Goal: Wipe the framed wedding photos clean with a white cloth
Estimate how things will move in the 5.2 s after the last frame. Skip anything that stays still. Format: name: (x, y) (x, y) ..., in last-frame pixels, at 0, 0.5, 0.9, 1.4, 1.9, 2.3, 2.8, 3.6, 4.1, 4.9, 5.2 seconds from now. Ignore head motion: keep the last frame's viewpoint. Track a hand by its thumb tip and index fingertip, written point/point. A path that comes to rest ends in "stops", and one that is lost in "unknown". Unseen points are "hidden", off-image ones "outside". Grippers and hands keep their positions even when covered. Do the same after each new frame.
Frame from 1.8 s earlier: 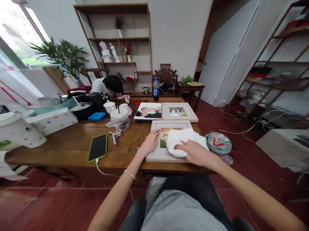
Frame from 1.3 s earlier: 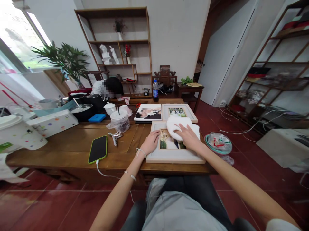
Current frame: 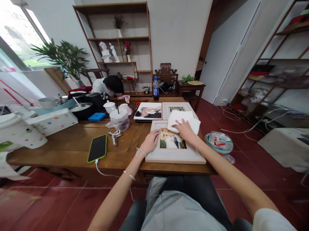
white cloth: (183, 121) (187, 146) (182, 120) (182, 147) (181, 120) (182, 138) (183, 139) (184, 146) (183, 130) (179, 153) (180, 127)
right hand: (181, 129)/(172, 126) (190, 161)/(173, 153) (181, 130)/(170, 124) (187, 161)/(169, 156) (183, 131)/(171, 126) (187, 151)/(171, 148) (187, 153)/(172, 146) (193, 161)/(173, 156) (186, 141)/(173, 134) (187, 170)/(166, 163) (180, 138)/(169, 131)

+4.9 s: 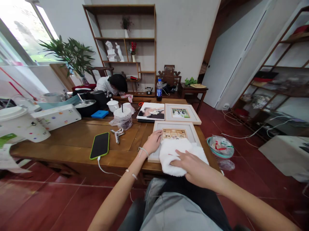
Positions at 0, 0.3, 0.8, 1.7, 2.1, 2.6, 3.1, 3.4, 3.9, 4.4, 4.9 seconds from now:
white cloth: (182, 155) (183, 129) (181, 145) (170, 122) (195, 124) (188, 125) (191, 129) (196, 153) (187, 126) (194, 151) (177, 148)
right hand: (190, 172)/(169, 164) (183, 140)/(171, 132) (183, 159)/(167, 156) (168, 129)/(161, 129) (198, 131)/(186, 130) (199, 133)/(190, 131) (194, 139)/(186, 137) (201, 165)/(190, 162) (189, 137)/(180, 132) (195, 165)/(182, 161) (173, 164)/(163, 158)

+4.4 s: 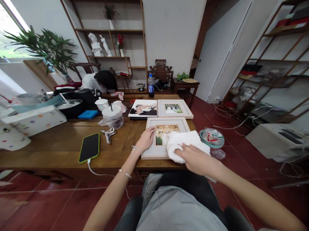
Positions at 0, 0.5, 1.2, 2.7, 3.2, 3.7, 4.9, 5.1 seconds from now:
white cloth: (186, 144) (170, 143) (194, 138) (182, 136) (180, 129) (179, 137) (175, 121) (173, 120)
right hand: (188, 158)/(176, 155) (167, 159)/(157, 154) (207, 153)/(196, 154) (181, 148)/(171, 140) (177, 138)/(170, 137) (180, 150)/(168, 144) (174, 131)/(164, 127) (171, 129)/(162, 127)

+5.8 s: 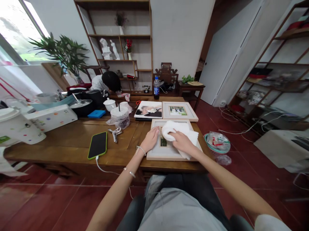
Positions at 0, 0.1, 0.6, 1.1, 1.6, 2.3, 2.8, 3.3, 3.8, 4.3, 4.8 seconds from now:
white cloth: (180, 133) (173, 132) (171, 148) (196, 145) (172, 112) (199, 116) (190, 124) (191, 146) (187, 121) (193, 148) (187, 126)
left hand: (159, 130)/(162, 128) (158, 129)/(161, 127) (156, 128)/(161, 127) (160, 135)/(163, 131) (163, 140)/(165, 135) (162, 140)/(164, 139) (163, 139)/(163, 139) (164, 138)/(164, 130) stops
right hand: (175, 141)/(166, 136) (169, 142)/(160, 137) (166, 161)/(158, 160) (199, 156)/(191, 158) (171, 125)/(165, 124) (208, 121)/(203, 118) (190, 133)/(183, 130) (195, 158)/(184, 157) (188, 129)/(180, 125) (196, 159)/(184, 158) (187, 136)/(178, 128)

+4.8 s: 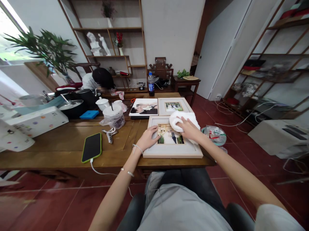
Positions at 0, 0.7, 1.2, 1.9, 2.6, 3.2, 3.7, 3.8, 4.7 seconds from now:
white cloth: (183, 121) (189, 149) (185, 117) (188, 146) (184, 120) (181, 134) (179, 121) (181, 131) (179, 116)
right hand: (184, 132)/(174, 125) (192, 164)/(177, 160) (185, 126)/(176, 120) (190, 160)/(176, 155) (182, 129)/(174, 125) (180, 146)/(168, 139) (179, 131)/(168, 128) (182, 142)/(170, 141) (178, 125)/(169, 120)

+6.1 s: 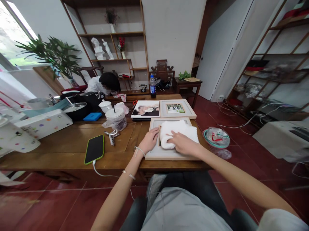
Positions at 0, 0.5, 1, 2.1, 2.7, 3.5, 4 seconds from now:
white cloth: (178, 133) (178, 141) (174, 143) (164, 121) (193, 120) (205, 104) (187, 130)
left hand: (158, 134)/(162, 131) (155, 130)/(159, 127) (158, 131)/(160, 128) (163, 139)/(163, 133) stops
right hand: (176, 144)/(166, 144) (177, 152)/(164, 150) (173, 156)/(161, 155) (165, 129)/(160, 129) (195, 127)/(189, 130) (200, 120)/(196, 121) (191, 141)/(181, 139)

